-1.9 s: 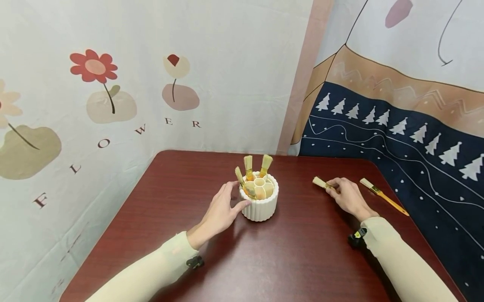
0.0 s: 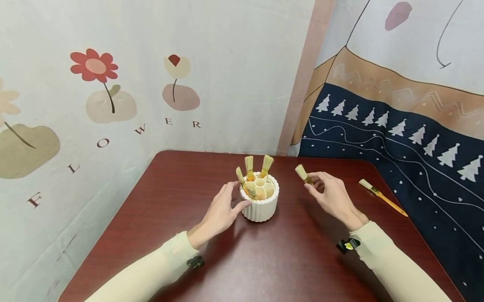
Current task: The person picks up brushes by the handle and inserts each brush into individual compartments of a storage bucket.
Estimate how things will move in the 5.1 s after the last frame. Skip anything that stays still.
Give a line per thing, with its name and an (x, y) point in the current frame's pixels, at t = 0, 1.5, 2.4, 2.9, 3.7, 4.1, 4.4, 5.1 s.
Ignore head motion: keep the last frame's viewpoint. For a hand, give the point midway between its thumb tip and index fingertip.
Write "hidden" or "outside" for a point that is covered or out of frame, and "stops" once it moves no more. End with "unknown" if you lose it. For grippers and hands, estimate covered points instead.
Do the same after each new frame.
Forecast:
paintbrush with orange handle: (311, 183) (301, 187) (292, 183) (290, 182) (287, 179) (286, 179) (283, 180) (278, 189)
right hand: (301, 182) (291, 183) (285, 183) (284, 182) (281, 182) (280, 181) (279, 183) (273, 192)

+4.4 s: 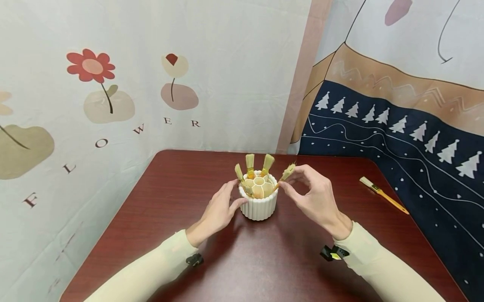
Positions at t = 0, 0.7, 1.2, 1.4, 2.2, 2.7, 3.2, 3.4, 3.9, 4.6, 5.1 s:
paintbrush with orange handle: (282, 180) (277, 189) (274, 191) (273, 191) (269, 192) stops
right hand: (278, 182) (272, 191) (269, 194) (267, 194) (265, 195) (265, 196) (266, 196) (268, 195) (269, 195) (278, 190) (294, 187)

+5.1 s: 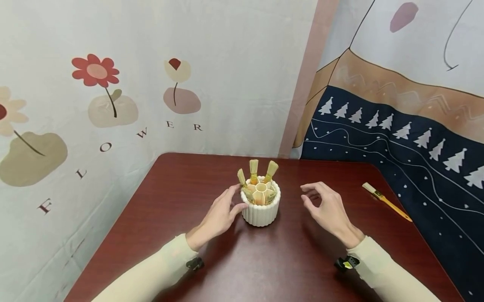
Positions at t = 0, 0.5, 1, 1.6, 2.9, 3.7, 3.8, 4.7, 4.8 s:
paintbrush with orange handle: (384, 200) (384, 200) (384, 200) (384, 200) (384, 198) (358, 198) (355, 198) (335, 202) (335, 202)
right hand: (297, 193) (309, 189) (316, 188) (331, 187) (364, 195) (344, 197) (342, 198) (326, 202) (325, 202)

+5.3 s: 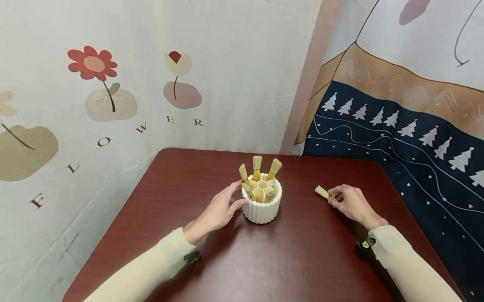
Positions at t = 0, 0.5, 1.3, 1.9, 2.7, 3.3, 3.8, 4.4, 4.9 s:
paintbrush with orange handle: (334, 199) (330, 197) (322, 194) (319, 194) (315, 196) (311, 193) (306, 191) (302, 189) (300, 187)
left hand: (238, 191) (243, 195) (245, 199) (244, 197) (243, 197) stops
right hand: (323, 198) (320, 195) (311, 191) (309, 191) (304, 193) (301, 191) (299, 189) (296, 189) (294, 188)

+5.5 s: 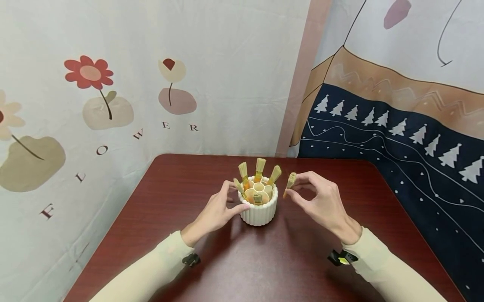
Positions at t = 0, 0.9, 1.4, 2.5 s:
paintbrush with orange handle: (289, 185) (279, 185) (277, 191) (273, 194)
right hand: (284, 188) (276, 187) (274, 193) (268, 197)

